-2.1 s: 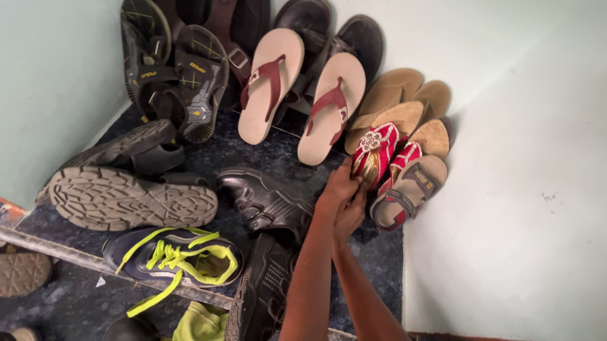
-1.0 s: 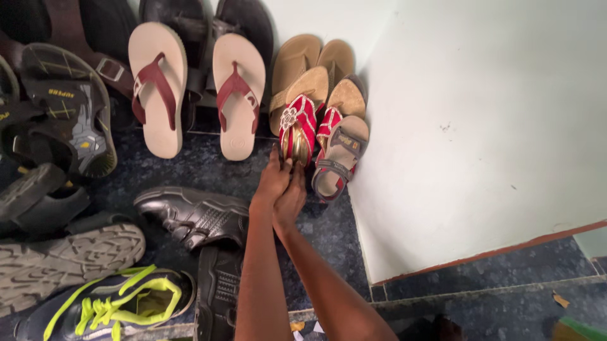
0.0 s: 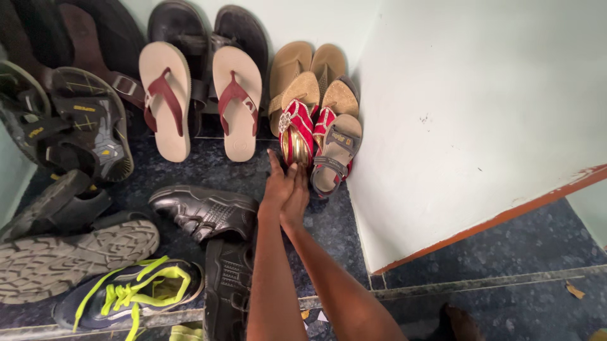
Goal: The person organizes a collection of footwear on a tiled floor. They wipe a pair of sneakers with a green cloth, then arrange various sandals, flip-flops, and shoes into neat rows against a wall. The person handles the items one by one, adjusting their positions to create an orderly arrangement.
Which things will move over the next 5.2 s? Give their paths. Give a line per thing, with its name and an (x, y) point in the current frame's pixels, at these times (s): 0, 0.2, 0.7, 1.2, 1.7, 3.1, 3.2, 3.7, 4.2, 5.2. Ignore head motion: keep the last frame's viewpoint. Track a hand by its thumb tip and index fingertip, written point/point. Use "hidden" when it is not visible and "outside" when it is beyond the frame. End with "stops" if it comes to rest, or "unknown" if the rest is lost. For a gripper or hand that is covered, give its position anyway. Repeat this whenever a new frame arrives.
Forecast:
left hand: (295, 166)/(266, 151) (297, 173)/(272, 154) (296, 181)/(292, 171) (295, 182)/(284, 173) (300, 175)/(283, 167) (297, 171)/(289, 164) (296, 171)/(288, 165) (291, 166)/(286, 161) (293, 172)/(289, 161) (284, 163)/(281, 159)
right hand: (270, 183)/(297, 160) (275, 181)/(297, 161) (284, 184)/(299, 167) (286, 176)/(301, 154) (288, 178)/(298, 156) (294, 175)/(293, 161) (293, 177)/(292, 165) (288, 185)/(293, 165) (289, 187)/(297, 165) (281, 190)/(293, 162)

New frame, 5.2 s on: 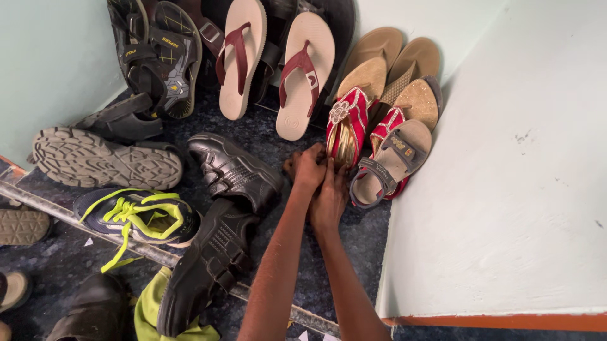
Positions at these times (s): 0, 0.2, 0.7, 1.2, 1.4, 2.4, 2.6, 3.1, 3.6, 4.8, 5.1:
red and gold sandal: (352, 114) (351, 112) (355, 109) (351, 110) (351, 109) (352, 104) (352, 104) (352, 109) (359, 96) (357, 106) (359, 108)
left hand: (328, 159)/(327, 153) (325, 157)/(324, 149) (326, 147)/(324, 139) (331, 156)/(319, 132) (329, 156)/(316, 131) (321, 157)/(323, 146) (321, 158)/(320, 143) (318, 155)/(318, 142) (321, 155)/(318, 148) (323, 156)/(325, 140) (322, 159)/(331, 150)
right hand: (311, 181)/(334, 157) (310, 181)/(332, 156) (308, 182)/(331, 157) (312, 181)/(332, 157) (315, 180)/(332, 157) (317, 173)/(328, 151) (320, 174)/(329, 152) (321, 173)/(326, 151) (318, 121)/(330, 93) (388, 70)/(389, 54) (397, 80)/(402, 60)

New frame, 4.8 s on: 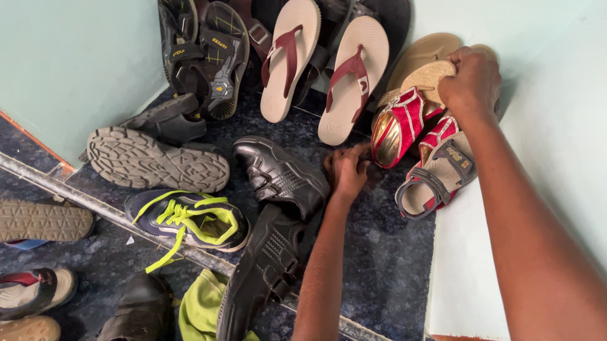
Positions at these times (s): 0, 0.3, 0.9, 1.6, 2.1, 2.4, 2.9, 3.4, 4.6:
red and gold sandal: (408, 114) (409, 116) (411, 118) (409, 122) (404, 125) (428, 111) (412, 119) (419, 112) (419, 103)
black velcro shoe: (280, 175) (280, 175) (280, 175) (280, 175) (280, 175) (280, 175) (271, 171) (365, 141) (407, 140)
left hand: (366, 164)/(369, 148) (365, 167)/(375, 159) (367, 168)/(375, 156) (366, 165)/(370, 153) (364, 166)/(369, 153) (362, 167)/(367, 155) (363, 167)/(368, 153) (358, 160)/(361, 148) (354, 156)/(360, 143)
right hand: (446, 77)/(448, 61) (455, 89)/(460, 68) (439, 100)/(467, 68) (431, 89)/(457, 49) (420, 84)/(440, 44) (359, 101)/(367, 58) (301, 197)/(279, 153) (341, 163)/(383, 148) (371, 165)/(417, 164)

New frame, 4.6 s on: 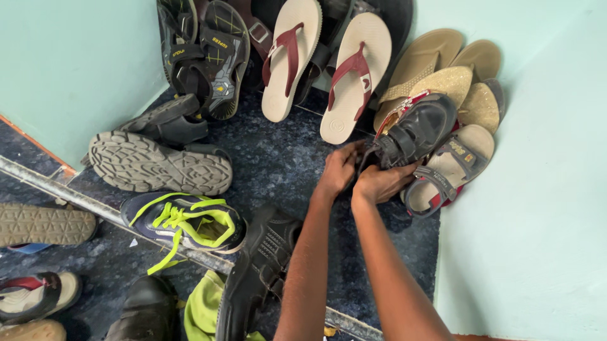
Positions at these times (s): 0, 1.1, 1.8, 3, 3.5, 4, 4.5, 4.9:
black velcro shoe: (258, 271) (258, 271) (258, 271) (258, 271) (260, 282) (251, 312) (244, 310) (279, 267)
left hand: (356, 152)/(362, 139) (377, 161)/(369, 149) (381, 166)/(367, 162) (368, 172)/(350, 151) (358, 239)/(349, 223) (278, 326)/(262, 232) (262, 281)/(291, 240) (257, 254)/(292, 242)
right hand: (374, 161)/(420, 160) (364, 193)/(400, 177) (375, 196)/(406, 178) (364, 206)/(374, 202) (348, 242)/(354, 224) (321, 278)/(329, 245) (314, 292)/(323, 238) (306, 287)/(337, 222)

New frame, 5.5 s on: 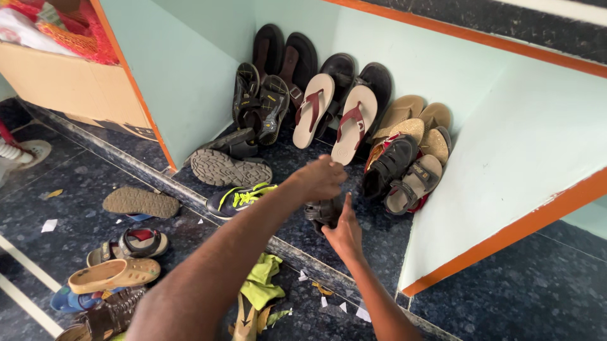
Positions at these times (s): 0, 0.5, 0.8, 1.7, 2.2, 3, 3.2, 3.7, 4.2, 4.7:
black velcro shoe: (323, 204) (321, 179) (336, 178) (344, 161) (357, 154) (361, 154) stops
left hand: (321, 193)/(323, 189) (321, 196)/(305, 174) (330, 197)/(313, 203) (327, 187)/(326, 179) (333, 180)/(335, 165) (339, 174)/(337, 165) (341, 175)/(338, 166) (348, 176)/(329, 165) (370, 190)/(360, 208) (363, 184)/(366, 197)
right hand: (323, 226)/(352, 192) (328, 199)/(341, 187) (343, 198)/(351, 199) (340, 191)/(342, 189) (343, 190)/(347, 183) (339, 189)/(347, 180) (339, 193)/(347, 184) (356, 205)/(356, 202) (389, 197)/(401, 210) (393, 215)/(398, 216)

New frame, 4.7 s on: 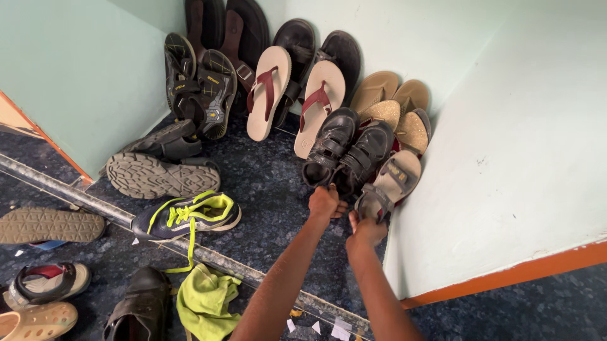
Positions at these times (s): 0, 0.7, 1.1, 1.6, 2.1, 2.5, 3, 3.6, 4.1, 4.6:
small grey strap sandal: (389, 188) (384, 221) (384, 222) (383, 224) (360, 233) (294, 220) (275, 237) (258, 244) stops
left hand: (333, 182)/(339, 196) (335, 187)/(343, 196) (348, 193)/(347, 206) (355, 187)/(342, 205) (327, 237)/(323, 238) (276, 240)/(282, 239) (263, 243)/(264, 245) (202, 187)/(204, 183) (195, 189)/(198, 176) (187, 160)/(182, 145)
right hand: (371, 215)/(377, 214) (359, 245)/(362, 236) (359, 246)/(359, 236) (361, 247)/(360, 238) (336, 261)/(336, 252) (305, 256)/(303, 250) (302, 246)/(292, 258) (260, 200)/(256, 194) (256, 192)/(250, 187) (244, 161)/(240, 161)

